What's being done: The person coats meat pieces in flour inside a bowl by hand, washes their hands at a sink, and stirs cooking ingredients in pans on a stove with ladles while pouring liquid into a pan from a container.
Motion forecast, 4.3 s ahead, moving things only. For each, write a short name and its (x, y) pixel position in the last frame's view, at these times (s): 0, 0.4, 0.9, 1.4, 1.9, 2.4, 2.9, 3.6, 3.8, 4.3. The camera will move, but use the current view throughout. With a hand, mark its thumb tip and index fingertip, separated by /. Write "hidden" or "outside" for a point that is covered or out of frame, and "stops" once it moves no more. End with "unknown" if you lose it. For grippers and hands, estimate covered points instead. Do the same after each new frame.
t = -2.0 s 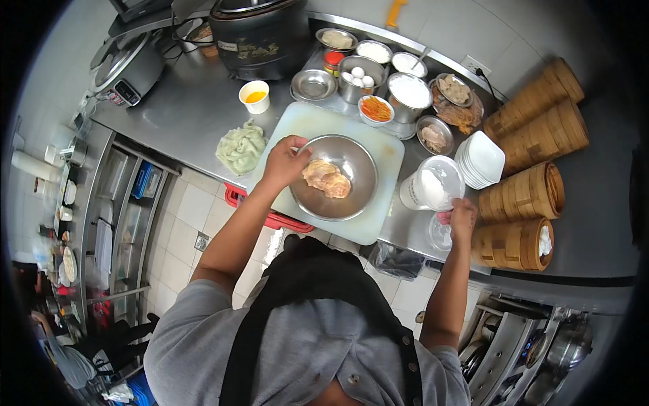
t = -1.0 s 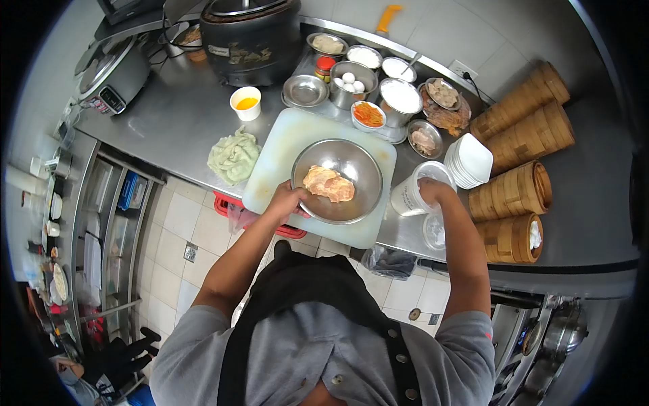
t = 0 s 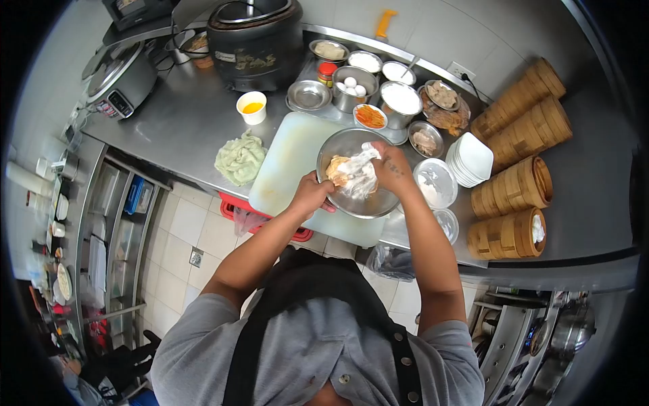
stainless steel mixing bowl: (360, 173) (345, 180) stops
raw meat pieces: (351, 173) (330, 179) (335, 177) (348, 173) (346, 176) (350, 186) (359, 171) (350, 169) (353, 175) (351, 170)
left hand: (333, 185)/(332, 180) (318, 193)/(319, 187) (313, 189)/(301, 165) (333, 177)/(335, 162) (341, 170)/(336, 161) (336, 181)/(336, 172) (328, 165)/(331, 152) (351, 177)/(349, 166) (345, 170)/(345, 162) (337, 160)/(338, 154)
right hand: (372, 158)/(371, 146) (337, 190)/(336, 165) (346, 178)/(342, 160) (353, 180)/(354, 164) (352, 180)/(356, 156) (364, 182)/(358, 167) (376, 169)/(374, 152) (356, 179)/(355, 164) (360, 177)/(353, 161) (360, 177)/(358, 165)

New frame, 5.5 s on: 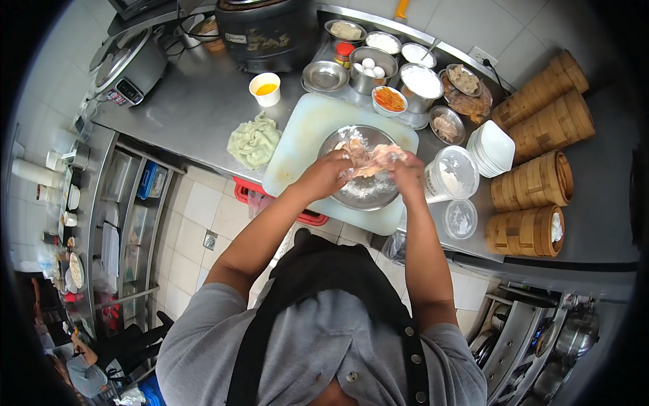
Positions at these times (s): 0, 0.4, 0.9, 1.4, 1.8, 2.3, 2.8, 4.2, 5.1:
raw meat pieces: (370, 160) (360, 166) (360, 166) (360, 166) (360, 166) (352, 164) (361, 173) (353, 168) (349, 174)
left hand: (348, 181)/(356, 167) (343, 156)/(336, 156) (313, 162)/(308, 168) (310, 164)/(306, 169) (315, 161)/(311, 167) (320, 166)/(314, 166) (326, 165)/(321, 164) stops
right hand: (390, 160)/(391, 156) (439, 161)/(444, 149) (440, 191)/(431, 181) (449, 177)/(441, 171) (439, 145)/(433, 137) (343, 170)/(358, 143) (365, 166)/(365, 143) (356, 186)/(364, 155) (353, 168)/(354, 157)

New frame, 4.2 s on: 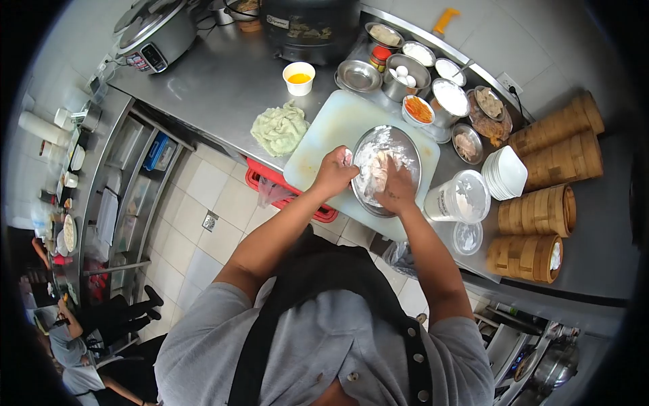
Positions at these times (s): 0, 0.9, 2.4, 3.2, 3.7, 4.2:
stainless steel mixing bowl: (384, 171) (384, 171) (398, 168) stops
raw meat pieces: (378, 171) (375, 176) (399, 175) (399, 175) (391, 176) (390, 173)
left hand: (357, 167)/(354, 162) (352, 167)/(353, 161) (368, 167)/(368, 162) (366, 166)/(366, 162) stops
right hand: (379, 189)/(391, 160) (381, 170)/(381, 159) (449, 209)/(446, 203) (472, 191)/(467, 185) (414, 175)/(413, 163) (420, 155)/(424, 146)

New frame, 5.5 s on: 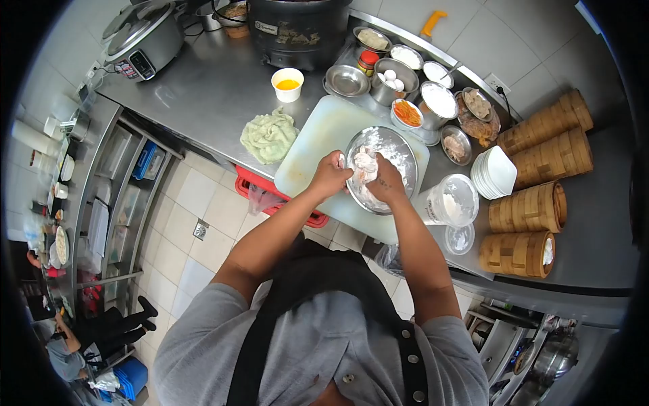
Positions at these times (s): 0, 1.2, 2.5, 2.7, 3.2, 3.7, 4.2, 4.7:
stainless steel mixing bowl: (381, 170) (368, 164) stops
round clear plastic lid: (459, 239) (459, 239) (459, 239) (459, 239) (459, 239) (459, 239) (466, 242) (481, 213)
left hand: (352, 172)/(351, 165) (336, 162)/(333, 158) (336, 161)/(334, 157) (333, 162)/(328, 158) (340, 137)/(335, 132) (452, 267)/(456, 260) (456, 259)/(455, 254) (474, 210)/(473, 210)
right hand: (368, 182)/(376, 154) (350, 184)/(352, 162) (378, 170)/(391, 144) (390, 146)/(399, 133) (404, 160)/(395, 154) (524, 307)/(520, 297) (514, 308)/(510, 302) (515, 272)/(509, 270)

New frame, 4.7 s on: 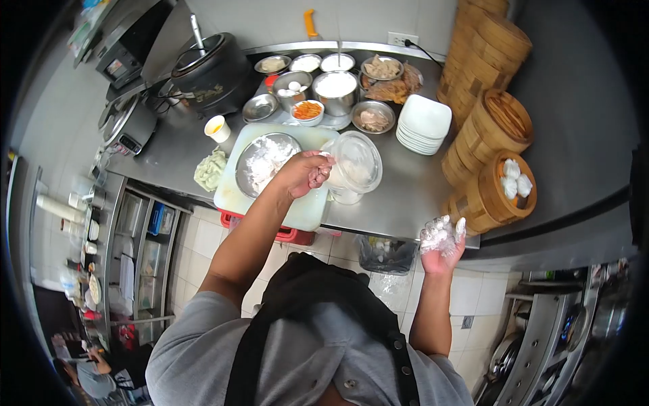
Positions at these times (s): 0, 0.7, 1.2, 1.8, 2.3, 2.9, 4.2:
clear plastic flour tub: (351, 171) (351, 171) (351, 171) (351, 171) (351, 171) (371, 111) hidden
round clear plastic lid: (354, 162) (339, 159) (344, 162) (353, 161) (353, 161) (379, 91) hidden
left hand: (330, 161)/(331, 162) (284, 130)/(296, 131) (322, 119)/(332, 126) (291, 146)/(306, 157) (318, 158)/(329, 167) (321, 97)/(348, 103) unknown
right hand: (465, 221)/(450, 221) (414, 104)/(387, 100) (410, 121)/(382, 115) (451, 181)/(425, 169) (468, 224)/(442, 217) (455, 218)/(427, 217) unknown

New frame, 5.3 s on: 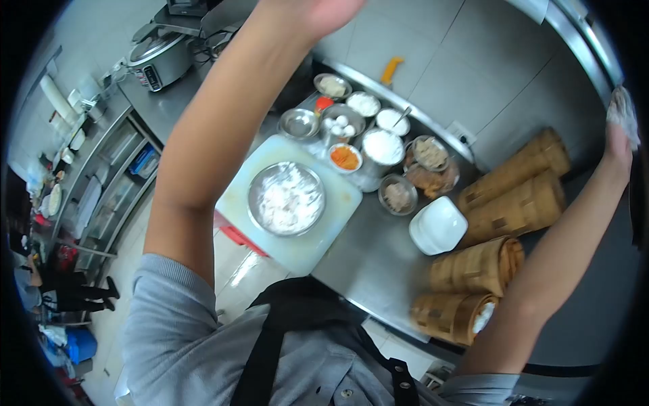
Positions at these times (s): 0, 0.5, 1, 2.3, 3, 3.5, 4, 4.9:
stainless steel mixing bowl: (287, 198) (287, 198) (290, 196) (315, 291) (351, 290) hidden hidden hidden
raw meat pieces: (288, 203) (288, 203) (285, 202) (317, 285) (343, 285) hidden hidden hidden
left hand: outside (236, 195)/(229, 205) (264, 192)/(264, 191) (343, 270)/(344, 278) (368, 298)/(363, 288) (555, 285)/(553, 287) (584, 254)/(583, 255) (572, 204)/(570, 206)

